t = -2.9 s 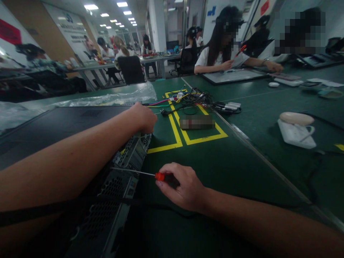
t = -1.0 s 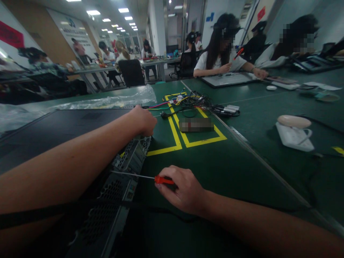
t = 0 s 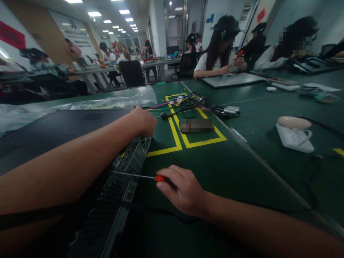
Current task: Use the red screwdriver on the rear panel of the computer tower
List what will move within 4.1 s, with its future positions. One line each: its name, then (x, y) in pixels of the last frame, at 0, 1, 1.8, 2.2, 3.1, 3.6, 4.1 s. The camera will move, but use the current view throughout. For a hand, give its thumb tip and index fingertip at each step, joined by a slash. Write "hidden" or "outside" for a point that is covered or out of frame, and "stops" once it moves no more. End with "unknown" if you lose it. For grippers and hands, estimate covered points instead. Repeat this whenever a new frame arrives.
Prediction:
left hand: (152, 131)/(150, 129) (151, 131)/(150, 128) (151, 131)/(151, 129) (152, 131)/(150, 129) (153, 128)/(154, 117) (154, 132)/(148, 125) (152, 133)/(150, 126)

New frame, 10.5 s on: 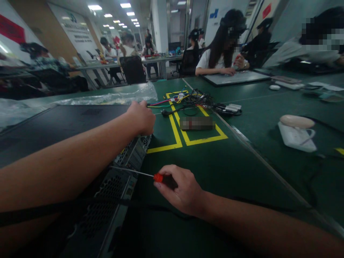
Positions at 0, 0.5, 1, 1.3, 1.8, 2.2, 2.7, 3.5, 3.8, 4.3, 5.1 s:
red and black screwdriver: (149, 176) (149, 175) (149, 175) (149, 176) (149, 175) (149, 174) (150, 175) (149, 176) (147, 174) (146, 177) (152, 168)
right hand: (156, 184)/(157, 178) (156, 183)/(154, 174) (156, 185)/(156, 178) (156, 185)/(156, 177) (155, 185)/(156, 177) (156, 183)/(154, 175) (156, 184)/(156, 178) (154, 186)/(154, 177) (152, 185)/(151, 174) (151, 182)/(153, 190) (157, 176)/(155, 166)

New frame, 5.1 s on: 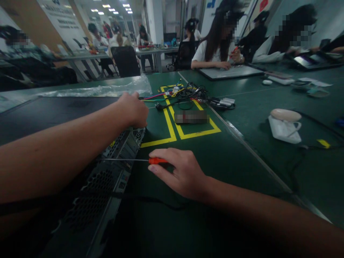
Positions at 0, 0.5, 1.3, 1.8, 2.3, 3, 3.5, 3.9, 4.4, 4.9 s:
right hand: (149, 168)/(147, 159) (146, 171)/(148, 165) (151, 173)/(149, 165) (153, 177)/(153, 176) (155, 178)/(152, 173) (159, 173)/(156, 161) (155, 167)/(159, 170) (152, 159)/(161, 172) (158, 160)/(161, 163) (159, 162)/(156, 160)

